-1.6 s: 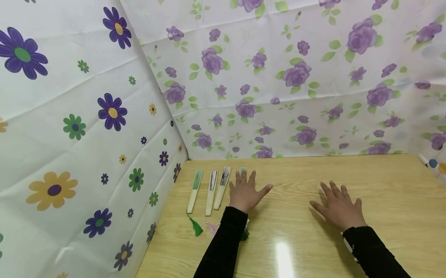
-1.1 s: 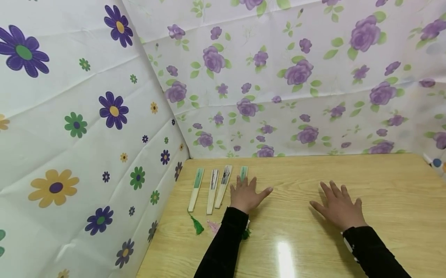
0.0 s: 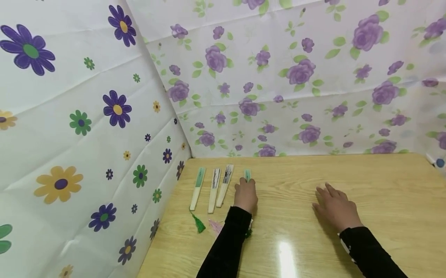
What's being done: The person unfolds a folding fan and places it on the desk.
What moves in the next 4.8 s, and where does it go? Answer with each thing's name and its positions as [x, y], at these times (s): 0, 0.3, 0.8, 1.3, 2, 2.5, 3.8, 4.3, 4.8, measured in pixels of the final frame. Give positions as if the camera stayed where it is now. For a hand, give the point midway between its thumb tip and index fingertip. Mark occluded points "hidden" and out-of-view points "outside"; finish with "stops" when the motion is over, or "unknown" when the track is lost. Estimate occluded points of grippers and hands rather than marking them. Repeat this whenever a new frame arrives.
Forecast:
green folding fan with green tassel: [247, 181] [255, 188] [263, 196] [260, 195] [285, 187] [288, 192] [293, 185] [292, 187] [292, 183]
left hand: [250, 187] [249, 187] [257, 202] [255, 199] [282, 185] [285, 184] [277, 182] [277, 181] [272, 180]
right hand: [311, 195] [307, 197] [304, 198] [304, 197] [285, 188] [282, 192] [296, 189] [286, 196] [289, 193]

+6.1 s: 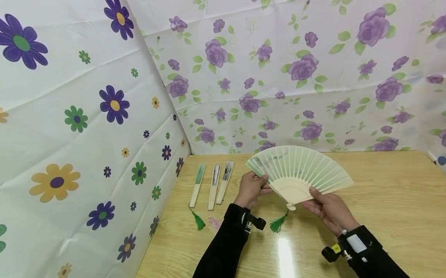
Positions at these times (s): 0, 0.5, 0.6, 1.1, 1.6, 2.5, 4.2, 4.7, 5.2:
green folding fan with green tassel: [296, 171] [300, 164] [300, 163] [306, 165] [318, 169] [318, 172] [377, 170] [377, 171] [374, 173]
left hand: [263, 175] [260, 175] [259, 176] [258, 174] [263, 178] [271, 179] [324, 174] [324, 174] [290, 175]
right hand: [304, 190] [312, 182] [312, 182] [320, 182] [330, 189] [328, 192] unknown

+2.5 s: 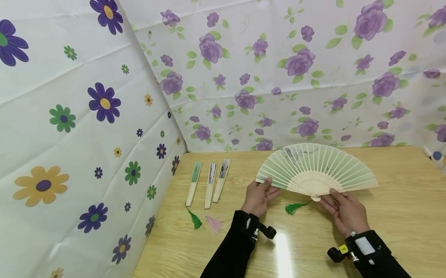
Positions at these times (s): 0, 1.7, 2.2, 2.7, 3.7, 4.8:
green folding fan with green tassel: [315, 169] [373, 167] stops
white folding fan with birds and blossoms: [222, 181] [222, 181] [222, 181] [222, 181] [223, 175] [246, 192]
left hand: [268, 177] [321, 171] [321, 170] [286, 172] [223, 181] [242, 185]

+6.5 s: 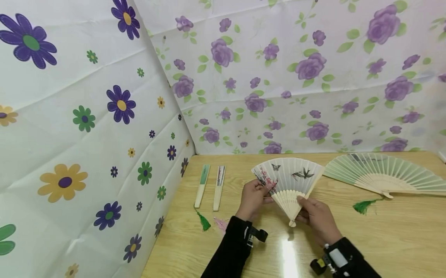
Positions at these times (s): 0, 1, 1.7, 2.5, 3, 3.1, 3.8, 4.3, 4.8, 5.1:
white folding fan with birds and blossoms: [289, 185] [294, 178] [292, 178] [283, 171] [280, 175] [280, 174] [281, 176] stops
plum blossom folding fan with pink tassel: [219, 188] [219, 188] [219, 188] [219, 188] [219, 188] [219, 188] [219, 188] [219, 188] [219, 176] [221, 185]
left hand: [265, 187] [257, 183] [251, 187] [246, 182] [245, 179] [246, 179] [247, 180] [244, 183] [227, 183] [225, 194]
right hand: [292, 198] [300, 196] [311, 197] [301, 186] [298, 184] [298, 184] [301, 185] [304, 186] [297, 207] [283, 212]

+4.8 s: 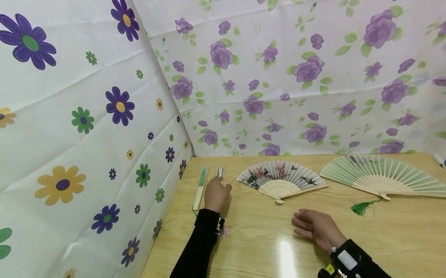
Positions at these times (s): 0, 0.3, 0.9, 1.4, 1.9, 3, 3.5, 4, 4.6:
plum blossom folding fan with pink tassel: [220, 178] [220, 185] [225, 204] [260, 198] [280, 200] [289, 189] [286, 195] [289, 184] [286, 178]
left hand: [226, 185] [224, 196] [221, 198] [258, 193] [277, 198] [266, 193] [261, 197] [257, 193] [250, 188]
right hand: [296, 208] [282, 214] [279, 215] [273, 202] [278, 202] [295, 200] [287, 213] [293, 202] [303, 199]

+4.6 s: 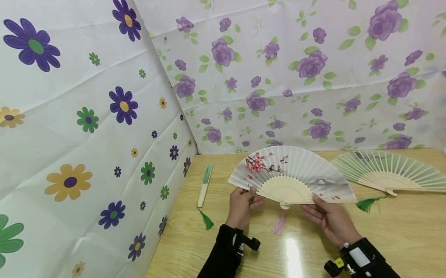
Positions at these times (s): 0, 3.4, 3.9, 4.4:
plum blossom folding fan with pink tassel: [289, 175] [394, 223] stops
left hand: [253, 185] [311, 224] [290, 208] [208, 184]

